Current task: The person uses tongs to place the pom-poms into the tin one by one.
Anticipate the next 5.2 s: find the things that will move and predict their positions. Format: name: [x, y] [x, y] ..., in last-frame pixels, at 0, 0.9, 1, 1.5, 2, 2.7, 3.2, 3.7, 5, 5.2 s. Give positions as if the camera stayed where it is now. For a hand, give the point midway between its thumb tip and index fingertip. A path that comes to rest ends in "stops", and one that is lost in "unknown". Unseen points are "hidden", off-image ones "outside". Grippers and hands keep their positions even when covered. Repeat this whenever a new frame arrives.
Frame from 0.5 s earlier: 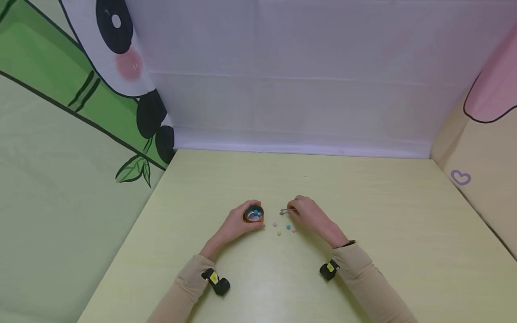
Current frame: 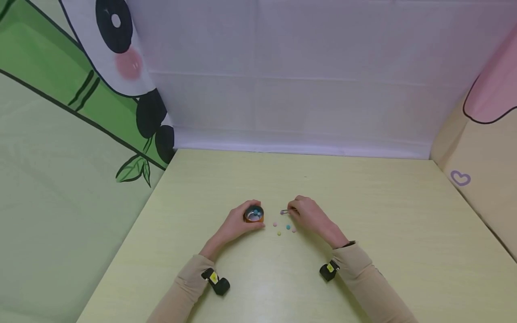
small metal tongs: [288, 212] [288, 205] [287, 203] [284, 199] [278, 200] [270, 201] [268, 203] [271, 205] [296, 214] [299, 217]
purple pom-pom: [282, 213] [283, 204] [282, 204] [279, 199] [273, 200] [266, 203] [264, 206] hidden hidden hidden
right hand: [281, 210] [282, 203] [281, 203] [278, 198] [271, 199] [264, 201] [262, 202] [265, 205] [290, 214] [293, 216]

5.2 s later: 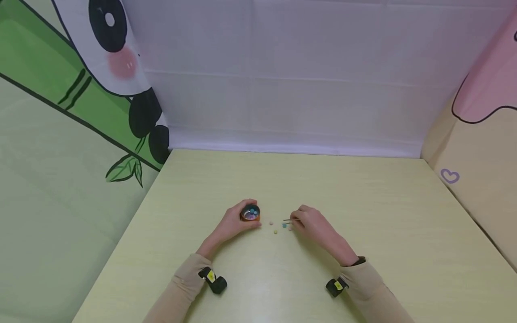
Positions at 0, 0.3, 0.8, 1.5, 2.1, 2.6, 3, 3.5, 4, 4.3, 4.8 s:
small metal tongs: [290, 221] [294, 224] [293, 229] [297, 225] [289, 215] [277, 209] [268, 209] [260, 208] [255, 209] [256, 208] [261, 209]
pink pom-pom: [290, 230] [290, 230] [290, 230] [291, 227] [283, 217] [272, 211] [262, 211] [254, 209] [250, 212] hidden hidden
right hand: [284, 220] [288, 222] [288, 228] [291, 224] [283, 214] [272, 209] [262, 208] [253, 207] [249, 208] [250, 208] [255, 209]

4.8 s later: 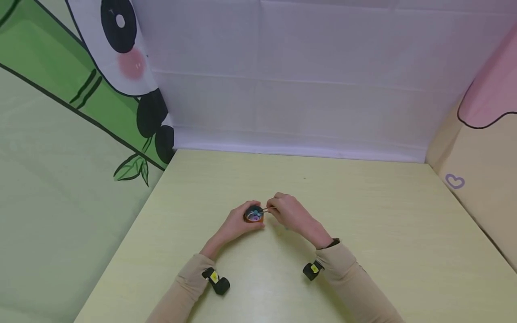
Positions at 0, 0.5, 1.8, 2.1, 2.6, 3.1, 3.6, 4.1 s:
small metal tongs: [267, 210] [277, 211] [295, 220] [298, 219] [300, 220] [297, 214] [290, 202] [280, 199]
teal pom-pom: [287, 228] [287, 228] [287, 228] [287, 228] [297, 221] [293, 215] [287, 203] [275, 200]
left hand: [256, 213] [256, 214] [259, 211] [260, 210] [260, 210] [260, 210] [264, 205] [264, 205]
right hand: [260, 210] [270, 211] [290, 220] [293, 219] [295, 219] [292, 214] [285, 202] [274, 198]

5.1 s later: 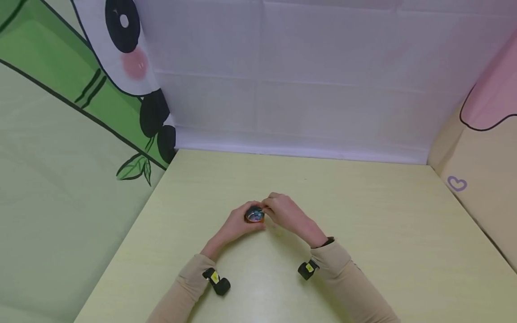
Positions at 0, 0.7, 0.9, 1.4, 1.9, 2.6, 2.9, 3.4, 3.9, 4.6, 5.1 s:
small metal tongs: [262, 210] [277, 204] [280, 204] [284, 207] [285, 223] [286, 233] [285, 234] [282, 235] [279, 224] [268, 216] [263, 212]
yellow pom-pom: [279, 234] [279, 234] [279, 234] [279, 234] [279, 234] [279, 234] [279, 234] [279, 236] [275, 224] [264, 215] [259, 212]
left hand: [257, 214] [266, 208] [266, 207] [263, 208] [258, 214] [257, 214] unknown
right hand: [255, 208] [270, 204] [274, 204] [278, 207] [279, 222] [281, 231] [281, 232] [277, 234] [273, 224] [263, 214] [258, 211]

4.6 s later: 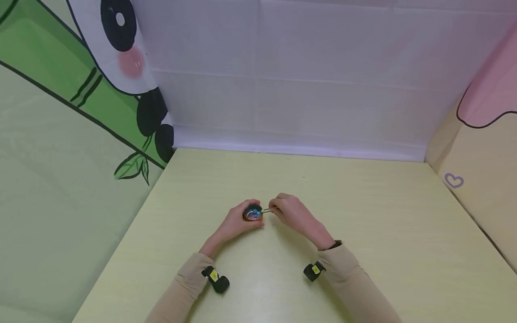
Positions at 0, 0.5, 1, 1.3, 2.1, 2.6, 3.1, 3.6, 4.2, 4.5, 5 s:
small metal tongs: [268, 210] [263, 206] [263, 207] [264, 207] [273, 206] [277, 207] [279, 213] [279, 219] [279, 223] [280, 223] [282, 214]
right hand: [263, 209] [258, 206] [257, 206] [258, 207] [267, 206] [272, 206] [273, 213] [273, 219] [274, 222] [274, 222] [277, 214]

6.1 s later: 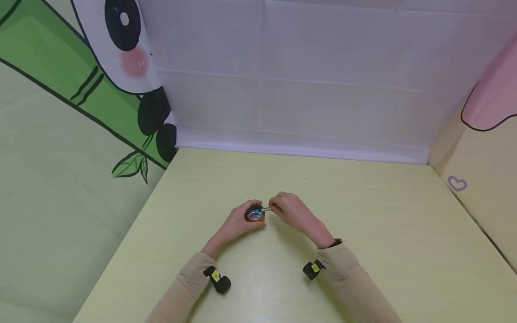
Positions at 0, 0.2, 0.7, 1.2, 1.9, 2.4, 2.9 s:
small metal tongs: [268, 209] [266, 208] [267, 208] [269, 209] [293, 214] [303, 218] [306, 219]

